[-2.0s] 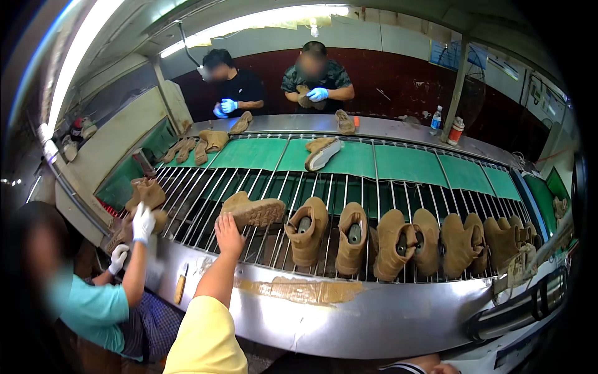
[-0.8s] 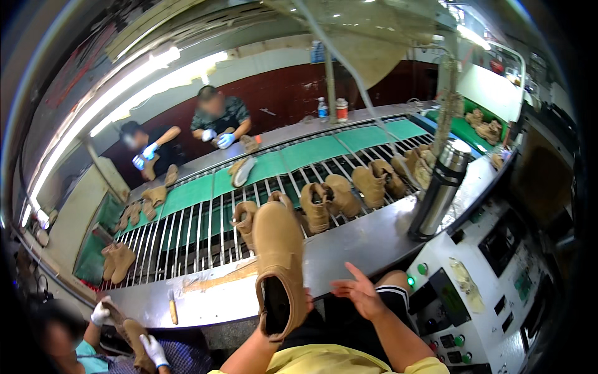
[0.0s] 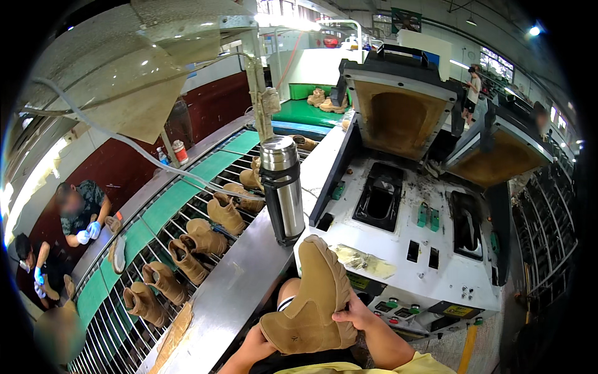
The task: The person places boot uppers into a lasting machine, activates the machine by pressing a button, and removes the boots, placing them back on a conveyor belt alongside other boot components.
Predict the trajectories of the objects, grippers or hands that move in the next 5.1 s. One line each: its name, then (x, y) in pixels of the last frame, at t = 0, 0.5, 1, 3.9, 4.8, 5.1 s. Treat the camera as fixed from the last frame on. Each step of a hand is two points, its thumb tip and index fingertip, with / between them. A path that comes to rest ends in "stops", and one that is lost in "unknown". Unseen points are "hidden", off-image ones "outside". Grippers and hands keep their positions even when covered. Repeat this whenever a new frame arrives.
tan suede boot: (311, 301) (395, 207) (389, 193) hidden hidden hidden
left hand: (287, 335)/(284, 320) (220, 316)/(222, 318) (210, 332)/(212, 334) (178, 342)/(180, 346) stops
right hand: (331, 316)/(336, 273) (402, 206)/(420, 181) (381, 179)/(400, 169) (402, 313)/(426, 291) (299, 292)/(297, 289) (302, 293)/(299, 289)

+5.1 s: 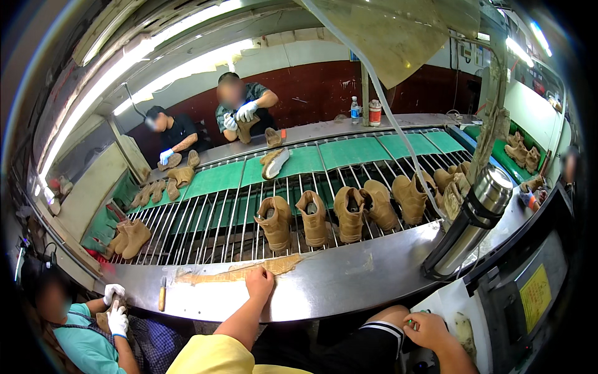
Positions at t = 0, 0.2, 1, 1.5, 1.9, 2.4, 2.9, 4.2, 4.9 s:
tan suede boot: (169, 162) (169, 162) (169, 162) (169, 162) (169, 162) (169, 162) (169, 162) (206, 240) (410, 365)
left hand: (267, 272)/(265, 275) (268, 272)/(266, 276) (266, 273)/(263, 276) (266, 273)/(263, 276) (266, 273)/(262, 277) (265, 273)/(263, 276) (262, 268)/(261, 273) (179, 227)/(183, 231) (352, 353)/(349, 347)
right hand: (405, 330)/(407, 323) (403, 334)/(404, 326) (402, 336)/(404, 328) (402, 338)/(403, 329) (401, 339)/(402, 330) (401, 340)/(403, 330) (404, 334)/(404, 325) (321, 314)/(331, 299) outside/(434, 351)

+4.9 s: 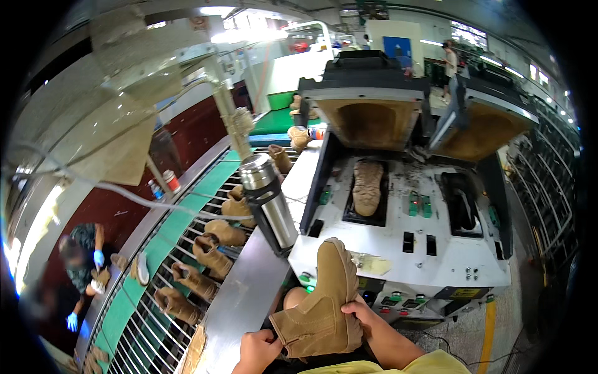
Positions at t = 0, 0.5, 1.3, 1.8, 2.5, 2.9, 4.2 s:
tan suede boot: (366, 187) (366, 187) (366, 187) (366, 187) (366, 187) (373, 189) (214, 330)
tan suede boot: (322, 307) (391, 271) (469, 195) (470, 197) (470, 197) hidden hidden
left hand: (282, 338)/(277, 337) (347, 309)/(347, 300) (241, 324)/(240, 325) (352, 324)/(352, 323) (348, 311)/(352, 310) (234, 344)/(234, 343) (213, 359)/(218, 338)
right hand: (341, 306)/(334, 283) (401, 295)/(416, 238) (463, 191)/(477, 172) (488, 238)/(490, 235) (401, 327)/(396, 325) (363, 177)/(386, 158) (273, 292)/(262, 263)

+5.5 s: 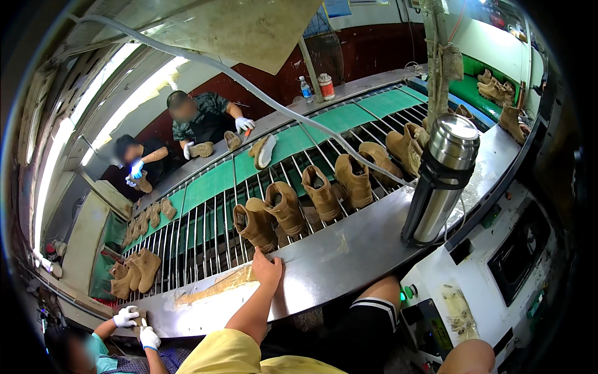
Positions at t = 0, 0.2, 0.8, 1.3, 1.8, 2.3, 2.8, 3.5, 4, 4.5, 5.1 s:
tan suede boot: hidden hidden hidden hidden hidden hidden hidden hidden hidden (454, 322) (231, 231)
left hand: (274, 258)/(256, 248) (274, 259)/(257, 249) (274, 260)/(265, 248) (275, 259)/(266, 245) (276, 259)/(267, 245) (274, 260)/(267, 247) (274, 258)/(268, 246) (271, 254)/(268, 246) (289, 266)/(293, 266) (370, 330)/(404, 306) (222, 240)/(221, 233)

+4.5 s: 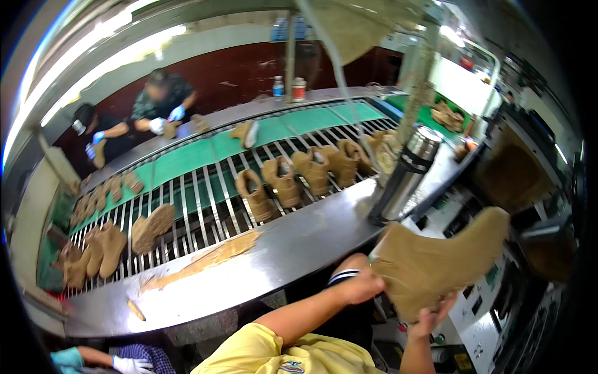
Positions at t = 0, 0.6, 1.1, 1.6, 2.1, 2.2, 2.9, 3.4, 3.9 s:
tan suede boot: (437, 262) (200, 211) (218, 203) (230, 202) stops
tan suede boot: (152, 227) (152, 227) (152, 227) (152, 227) (156, 212) (156, 208) (261, 271) (345, 286) (348, 285)
left hand: (374, 280)/(392, 260) (191, 219)/(188, 213) (218, 200)/(213, 201) (174, 238)/(154, 227) (152, 243)/(144, 224) (154, 239)/(143, 217) (254, 298)/(279, 288) (281, 315)/(283, 311) (302, 314)/(298, 295)
right hand: (425, 312)/(450, 286) (351, 295)/(352, 292) (357, 293)/(357, 292) (360, 296)/(360, 294) (354, 293)/(356, 292) (355, 293)/(355, 293) (306, 271)/(279, 254) (352, 293)/(333, 275) (353, 308)/(348, 269)

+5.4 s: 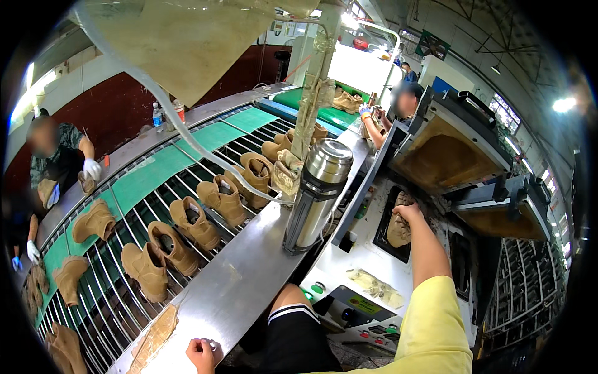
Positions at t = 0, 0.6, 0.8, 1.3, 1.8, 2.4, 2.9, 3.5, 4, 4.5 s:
tan suede boot: (400, 221) (404, 217) (407, 219) (412, 225) (412, 225) hidden hidden hidden hidden hidden
tan suede boot: (93, 223) (93, 223) (93, 223) (93, 223) (93, 223) (93, 223) (93, 223) (98, 227) (157, 354) (323, 373)
left hand: (203, 340)/(205, 344) (199, 335)/(201, 339) (200, 335)/(203, 338) (244, 320)/(245, 316) (291, 298)/(303, 298) (140, 319)/(146, 317) (117, 241)/(112, 247) (87, 225)/(91, 232) (121, 319)/(128, 328) outside
right hand: (397, 210)/(417, 203) (388, 226)/(400, 211) (389, 226)/(400, 211) (373, 301)/(375, 297) (330, 339)/(325, 341) (279, 330)/(298, 340) (291, 331)/(309, 340) (306, 336)/(327, 340) (261, 369)/(244, 364) (352, 358)/(315, 356)

